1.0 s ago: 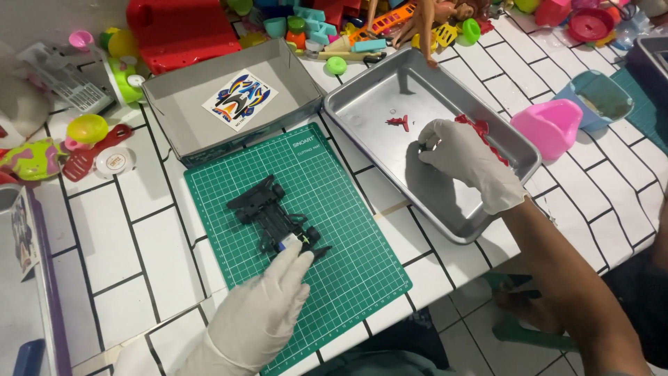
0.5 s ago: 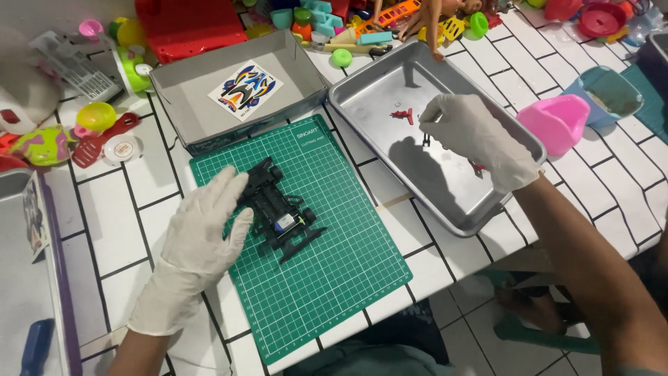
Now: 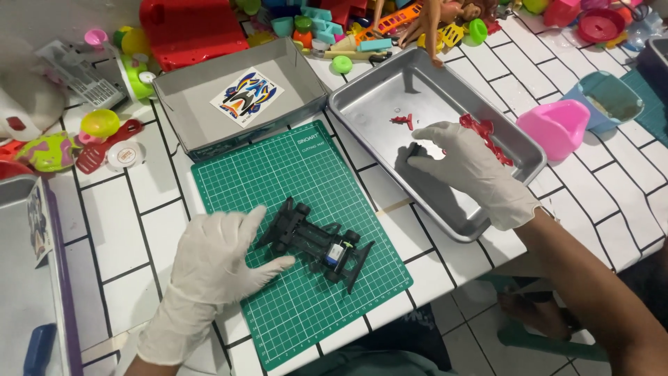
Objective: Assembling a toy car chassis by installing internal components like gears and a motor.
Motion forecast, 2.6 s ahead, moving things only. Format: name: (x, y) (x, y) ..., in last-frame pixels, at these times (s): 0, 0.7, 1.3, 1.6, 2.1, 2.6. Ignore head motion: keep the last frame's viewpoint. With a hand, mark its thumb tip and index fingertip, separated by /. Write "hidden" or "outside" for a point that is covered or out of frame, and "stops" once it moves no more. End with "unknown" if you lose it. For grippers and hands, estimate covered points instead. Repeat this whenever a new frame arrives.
black toy car chassis: (314, 243) (311, 230) (309, 227) (308, 227) (320, 229) (327, 229)
small black plastic part: (415, 153) (321, 226) (321, 221) (319, 221) hidden hidden
left hand: (295, 264)/(258, 211) (302, 261)/(282, 198) (304, 262)/(279, 195) (305, 260)/(279, 194) (298, 266)/(280, 194) (301, 267)/(286, 197)
right hand: (412, 162)/(411, 136) (322, 250)/(306, 205) (319, 239)/(306, 194) (319, 240)/(305, 200) (397, 179)/(392, 146) (475, 145)/(479, 114)

